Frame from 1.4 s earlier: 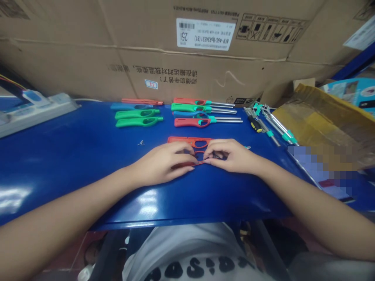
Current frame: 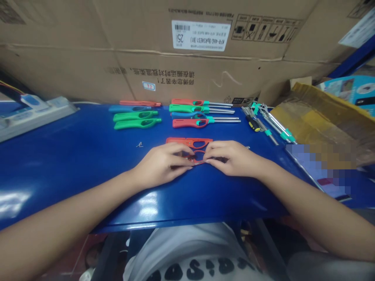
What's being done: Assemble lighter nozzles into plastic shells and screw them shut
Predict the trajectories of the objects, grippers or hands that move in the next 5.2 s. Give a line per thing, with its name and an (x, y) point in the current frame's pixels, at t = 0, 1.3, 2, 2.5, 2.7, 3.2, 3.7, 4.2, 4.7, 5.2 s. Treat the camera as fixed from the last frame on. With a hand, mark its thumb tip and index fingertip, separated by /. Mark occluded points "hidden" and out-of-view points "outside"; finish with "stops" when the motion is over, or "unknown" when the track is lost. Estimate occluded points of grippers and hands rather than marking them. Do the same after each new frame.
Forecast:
teal plastic lighter trigger: hidden hidden hidden hidden hidden (256, 104) (215, 130) (216, 136) (225, 134) (225, 135)
left hand: (190, 167)/(196, 166) (185, 165)/(192, 164) (182, 166)/(191, 165) (183, 166)/(187, 164) (182, 166)/(187, 162) (183, 165)/(190, 157) (184, 158)/(188, 154) (187, 164)/(189, 155) stops
right hand: (207, 161)/(204, 164) (256, 119)/(251, 111) (259, 124)/(258, 121) (275, 111)/(272, 103) (276, 111)/(271, 104) (257, 107)/(258, 105) (210, 132)/(211, 132) (212, 134)/(215, 131) (226, 133)/(235, 140) (223, 131)/(226, 137)

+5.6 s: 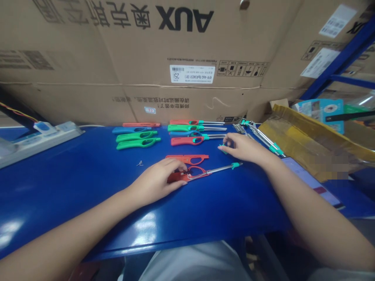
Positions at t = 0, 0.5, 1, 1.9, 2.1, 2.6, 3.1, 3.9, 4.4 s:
red lighter shell half with metal nozzle: (195, 174) (194, 174) (192, 175) (187, 176) stops
teal plastic lighter trigger: (223, 149) (221, 153) (198, 169) (192, 172) (192, 173) (192, 174) stops
right hand: (220, 147)/(225, 147) (221, 150)/(224, 148) (205, 169)/(205, 172) (199, 174)/(200, 177) (199, 174)/(200, 177) (199, 176)/(199, 179) (197, 179)/(196, 178) stops

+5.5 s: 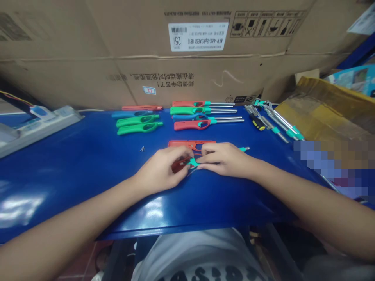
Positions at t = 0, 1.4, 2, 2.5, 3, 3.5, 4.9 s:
left hand: (187, 167)/(192, 160) (190, 171)/(190, 164) (188, 165)/(190, 164) (188, 163)/(187, 164) (185, 171)/(186, 174) (178, 180)/(185, 168) (190, 163)/(193, 154)
right hand: (199, 167)/(197, 166) (201, 166)/(200, 168) (201, 166)/(201, 169) (201, 165)/(202, 169) (201, 165)/(199, 168) (197, 168)/(193, 157) (204, 170)/(200, 167)

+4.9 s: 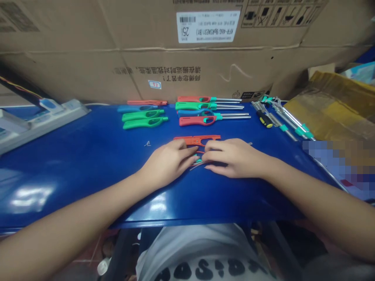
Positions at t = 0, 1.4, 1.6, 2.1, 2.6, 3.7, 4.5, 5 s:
teal plastic lighter trigger: (198, 160) (195, 159) (195, 160) (195, 159) (195, 159) (195, 160) (203, 153) (202, 154)
left hand: (195, 158)/(198, 150) (195, 165)/(201, 157) (194, 165)/(201, 157) (195, 165)/(199, 156) (194, 164)/(199, 155) (191, 164)/(197, 154) (191, 161)/(197, 155) (189, 162)/(194, 156)
right hand: (209, 166)/(205, 162) (212, 164)/(206, 161) (207, 165)/(203, 166) (208, 161)/(206, 162) (215, 162)/(211, 161) (211, 161)/(209, 161) (217, 155)/(213, 155) (217, 158)/(201, 156)

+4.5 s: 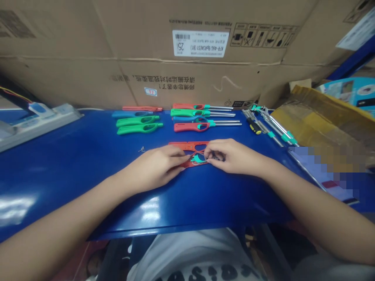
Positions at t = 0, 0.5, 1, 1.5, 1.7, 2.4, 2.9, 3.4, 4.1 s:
small silver rod with white tip: hidden hidden hidden hidden hidden (186, 147) (186, 152) (187, 155) (186, 159)
left hand: (185, 167)/(192, 161) (184, 168)/(189, 162) (184, 166)/(190, 162) (185, 166)/(195, 161) (186, 166)/(196, 160) (195, 154)/(198, 153) (193, 154)/(189, 154) (193, 157)/(193, 156) (194, 161)/(194, 160)
right hand: (211, 160)/(207, 161) (210, 163)/(196, 161) (204, 165)/(195, 158) unknown

